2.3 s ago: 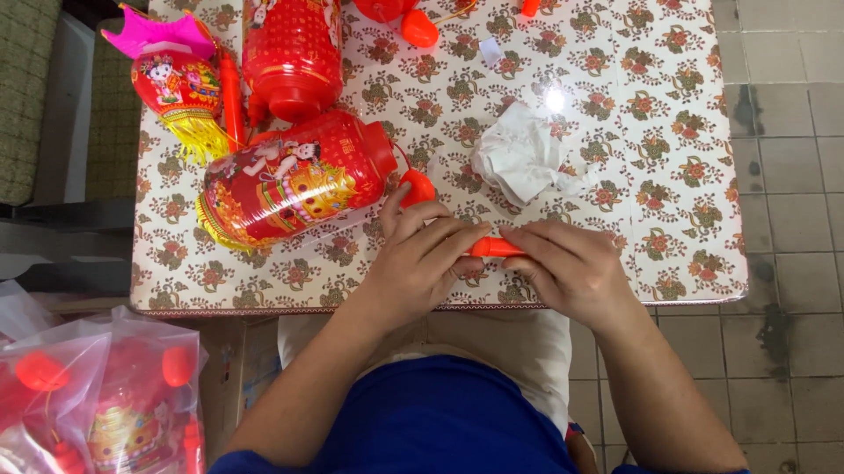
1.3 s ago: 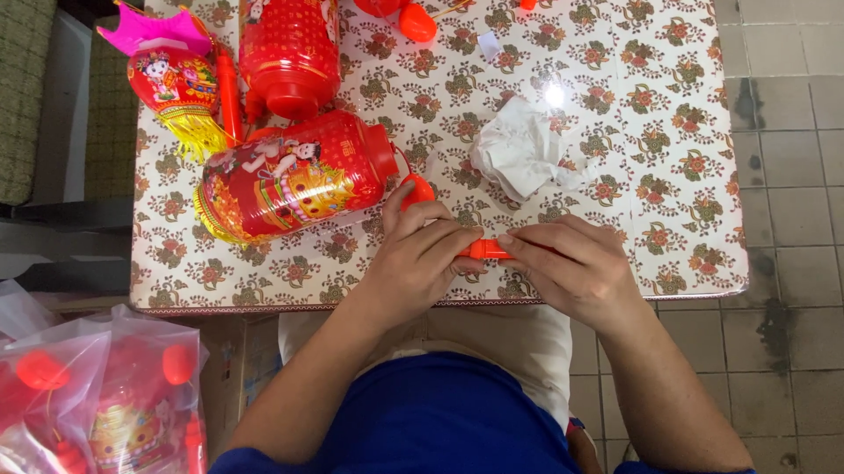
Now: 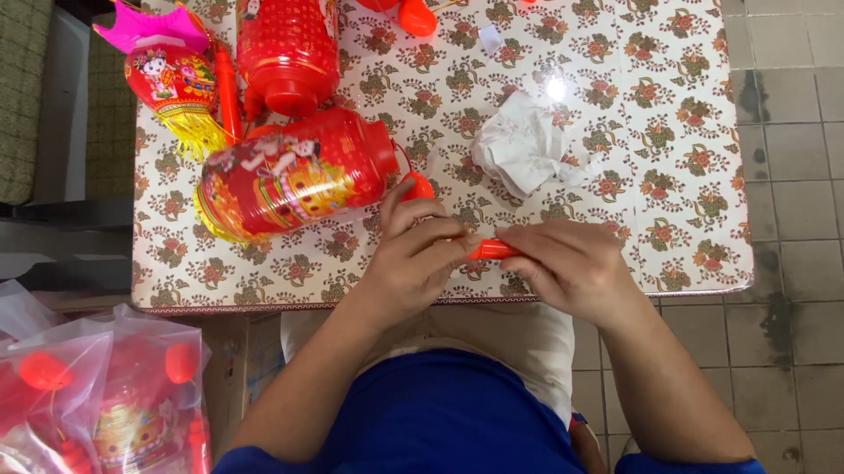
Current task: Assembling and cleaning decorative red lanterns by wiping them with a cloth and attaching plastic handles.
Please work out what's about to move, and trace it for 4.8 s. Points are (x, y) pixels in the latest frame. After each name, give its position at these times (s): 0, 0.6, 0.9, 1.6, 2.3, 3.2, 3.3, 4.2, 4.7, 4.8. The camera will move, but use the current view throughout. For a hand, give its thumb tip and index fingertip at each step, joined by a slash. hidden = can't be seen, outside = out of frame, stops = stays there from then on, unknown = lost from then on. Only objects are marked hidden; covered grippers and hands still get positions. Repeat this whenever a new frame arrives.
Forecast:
large red printed lantern: (295, 175) (295, 175) (295, 175) (295, 175) (295, 175) (295, 175) (295, 175) (300, 185) (267, 214) (273, 217)
red plastic tube handle: (514, 249) (524, 242) (527, 244) (526, 242) (524, 248) (522, 251) (522, 249) (556, 238) (571, 241) (576, 240)
left hand: (481, 258)/(479, 240) (481, 252)/(477, 232) (483, 254)/(476, 234) (482, 252)/(474, 231) (485, 256)/(480, 238) (489, 260)/(483, 240) (489, 257)/(483, 238) (306, 259)/(238, 139) (165, 252)/(150, 194) (156, 249)/(168, 197)
right hand: (500, 257)/(500, 239) (497, 252)/(507, 234) (497, 255)/(508, 232) (499, 250)/(508, 230) (499, 257)/(506, 238) (494, 260)/(489, 240) (495, 260)/(491, 241) (542, 247)/(529, 227) (581, 247)/(550, 231) (586, 244)/(552, 237)

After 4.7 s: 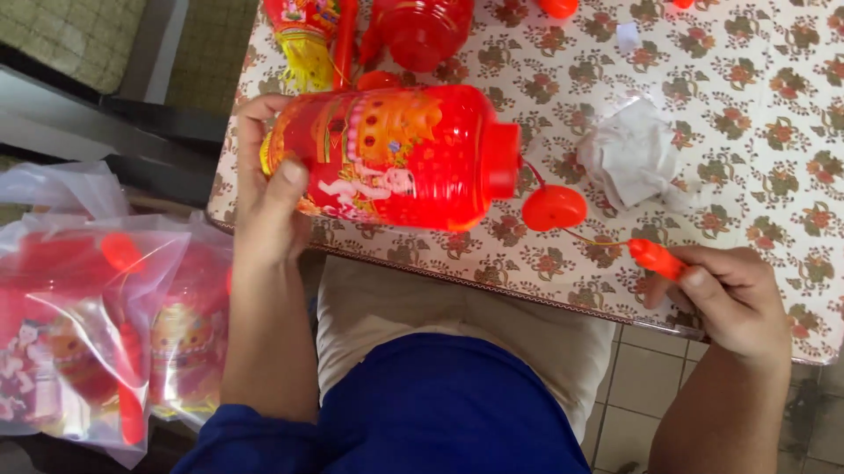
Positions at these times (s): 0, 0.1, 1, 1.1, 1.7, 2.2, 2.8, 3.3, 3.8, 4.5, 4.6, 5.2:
large red printed lantern: (389, 158) (392, 163) (398, 188) (402, 188) (422, 181) (418, 169) (451, 152) stops
red plastic tube handle: (673, 267) (680, 268) (706, 260) (706, 262) (701, 254) (697, 254) (665, 268) (624, 267) (624, 266) (634, 248) stops
left hand: (301, 168)/(287, 108) (293, 163)/(298, 116) (351, 266)/(281, 149) (356, 262)/(290, 148) (379, 235)/(338, 142) (371, 216)/(345, 125) (581, 292)/(593, 277) (602, 260)/(611, 239) (606, 258)/(606, 248) (594, 236)/(599, 214) (596, 235)/(597, 213) (594, 238)/(592, 214)
right hand: (685, 276)/(649, 252) (694, 275)/(649, 258) (706, 268)/(698, 247) (706, 268)/(697, 249) (691, 250)/(693, 248) (685, 247)/(682, 248) (656, 270)/(651, 264) (608, 261)/(598, 263) (611, 261)/(599, 259) (635, 252)/(605, 233) (635, 248)/(608, 227) (621, 256)/(612, 226)

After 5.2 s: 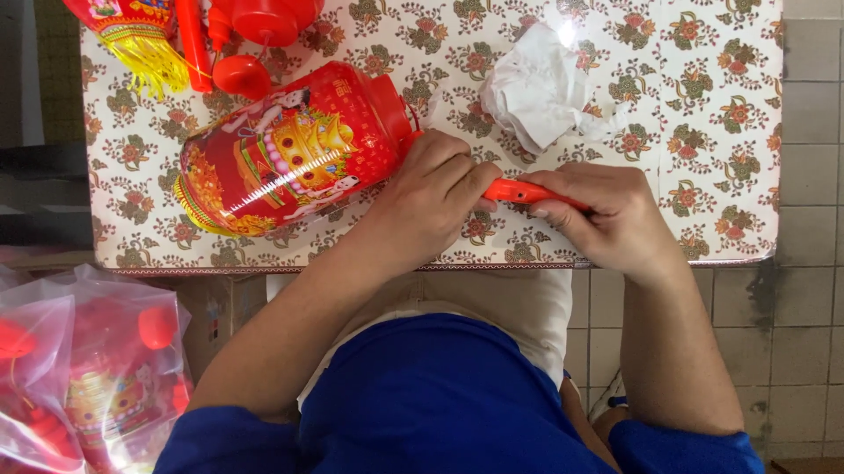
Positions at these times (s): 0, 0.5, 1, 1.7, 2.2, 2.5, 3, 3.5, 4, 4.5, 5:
red plastic tube handle: (541, 196) (539, 200) (554, 198) (557, 191) (557, 189) (559, 187) (559, 189) (561, 189) (561, 187) (558, 185) (576, 161)
left hand: (504, 194)/(495, 170) (514, 211)/(478, 189) (513, 214)/(474, 188) (514, 198)/(488, 171) (514, 197)/(488, 170) (513, 197)/(491, 169) (514, 197)/(489, 171) (512, 200)/(489, 172) (516, 204)/(490, 173) (514, 205)/(482, 176) (512, 191)/(493, 148)
right hand: (534, 207)/(521, 177) (550, 199)/(525, 193) (540, 221)/(535, 180) (567, 194)/(557, 177) (566, 191)/(558, 171) (571, 194)/(558, 163) (568, 202)/(557, 166) (571, 202)/(562, 166) (555, 198)/(564, 177) (558, 199)/(569, 183) (579, 175)/(590, 154)

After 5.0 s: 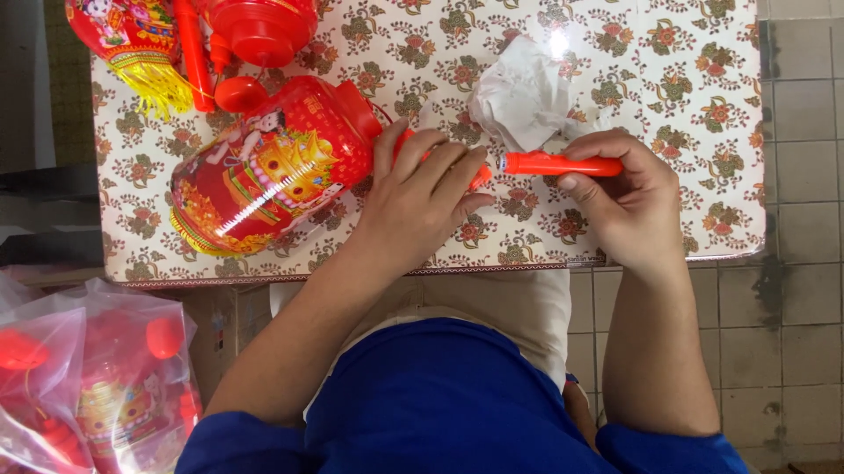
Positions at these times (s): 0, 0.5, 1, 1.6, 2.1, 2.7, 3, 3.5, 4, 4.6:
red plastic tube handle: (562, 165) (590, 150) (546, 169) (608, 127) (549, 165) stops
blue and white battery: hidden hidden (467, 215) (449, 213) (449, 202) hidden hidden hidden hidden (461, 28)
blue and white battery: hidden hidden hidden (499, 189) (491, 182) outside outside outside (489, 2) (489, 2)
left hand: (498, 194)/(478, 154) (470, 227)/(473, 267) (451, 168)/(511, 189) (479, 205)/(487, 186) (480, 200)/(480, 180) (442, 84)/(460, 50) (467, 53)/(480, 39) (456, 49)/(458, 31) (451, 45)/(468, 6) (470, 163)/(469, 122)
right hand: (563, 177)/(572, 156) (592, 159)/(617, 130) (539, 185)/(562, 139) (609, 127)/(648, 65) (560, 157)/(542, 125) (475, 11)/(506, 29) (482, 15)/(515, 32) (482, 23)/(509, 29) (515, 15)/outside (562, 163)/(530, 163)

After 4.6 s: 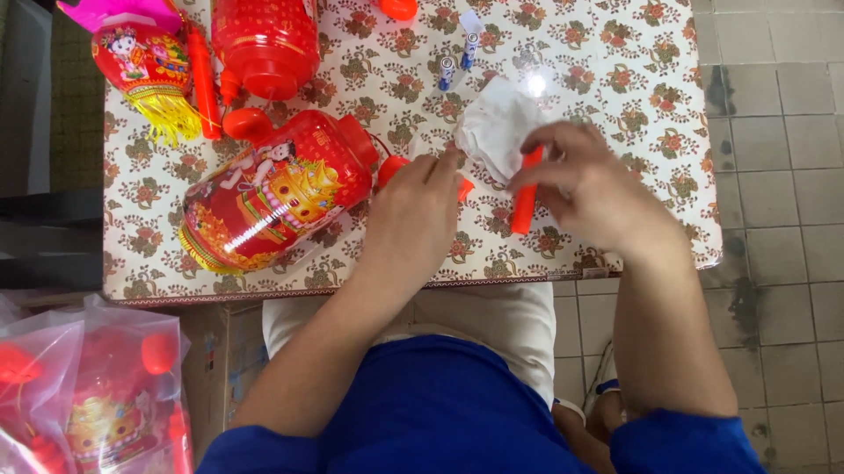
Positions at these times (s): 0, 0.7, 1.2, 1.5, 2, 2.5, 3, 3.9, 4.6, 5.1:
red plastic tube handle: (526, 190) (531, 213) (529, 217) (528, 223) (529, 227) (529, 227) (530, 224) (527, 222) (524, 218) (523, 208)
left hand: (457, 186)/(456, 150) (478, 223)/(478, 201) (485, 227)/(481, 207) (481, 227)/(483, 205) (476, 229)/(476, 210) (473, 224)/(472, 218) (477, 225)/(471, 218) (471, 226)/(468, 216) (467, 224)/(461, 221) (474, 228)/(477, 201)
right hand: (538, 186)/(510, 186) (539, 215)/(521, 197) (521, 220)/(519, 209) (515, 234)/(518, 208) (514, 239)/(520, 205) (513, 239)/(524, 215) (511, 252)/(533, 206) (536, 229)/(537, 211) (527, 222)/(525, 202) (533, 206)/(526, 191)

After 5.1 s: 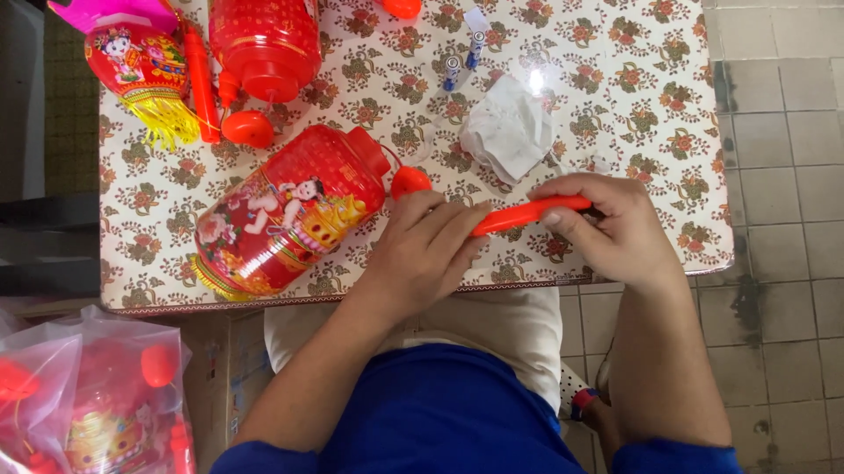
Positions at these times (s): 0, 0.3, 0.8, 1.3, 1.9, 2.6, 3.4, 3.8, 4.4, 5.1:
red plastic tube handle: (534, 212) (493, 167) (477, 156) (479, 160) (484, 155) (509, 165) (494, 152) (503, 160) (503, 172) hidden
crumpled white cloth: (506, 128) (506, 128) (553, 122) (554, 174) (494, 189) (525, 156) (475, 169) (494, 180) (536, 158) (479, 222)
left hand: (484, 234)/(488, 207) (458, 214)/(450, 186) (449, 206)/(434, 181) (453, 208)/(440, 183) (462, 204)/(450, 180) (470, 209)/(476, 190) (466, 211)/(460, 179) (467, 218)/(461, 196) (453, 211)/(474, 212) (456, 214)/(461, 214)
right hand: (544, 211)/(536, 195) (495, 202)/(506, 143) (598, 135)/(582, 138) (591, 160)/(563, 178) (523, 200)/(528, 126) (551, 143)/(540, 126) (502, 158)/(482, 142) (509, 167)/(499, 160) (555, 140)/(539, 132) (484, 238)/(459, 187)

